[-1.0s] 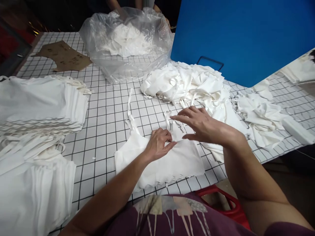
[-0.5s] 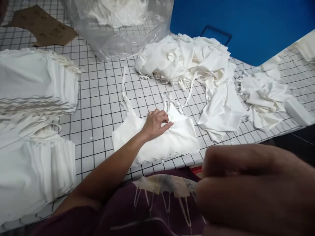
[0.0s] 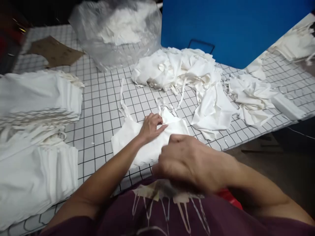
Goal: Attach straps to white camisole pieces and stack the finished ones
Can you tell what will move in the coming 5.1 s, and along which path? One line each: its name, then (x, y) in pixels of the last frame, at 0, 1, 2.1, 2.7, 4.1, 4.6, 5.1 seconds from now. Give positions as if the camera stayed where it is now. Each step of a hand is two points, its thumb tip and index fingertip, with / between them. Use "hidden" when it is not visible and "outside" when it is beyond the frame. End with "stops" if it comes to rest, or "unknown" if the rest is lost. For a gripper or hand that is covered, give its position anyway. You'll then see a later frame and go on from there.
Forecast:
white fabric strap: (122, 97) (119, 98) (117, 123) (129, 115) (128, 115) (123, 113) (121, 114)
left hand: (167, 124)/(161, 126) (137, 126)/(136, 115) (124, 121)/(130, 123) (119, 110)/(122, 105) (136, 126)/(136, 129) (127, 120)/(130, 122) (129, 125)/(130, 128)
right hand: (166, 158)/(158, 159) (105, 91)/(109, 91) unknown

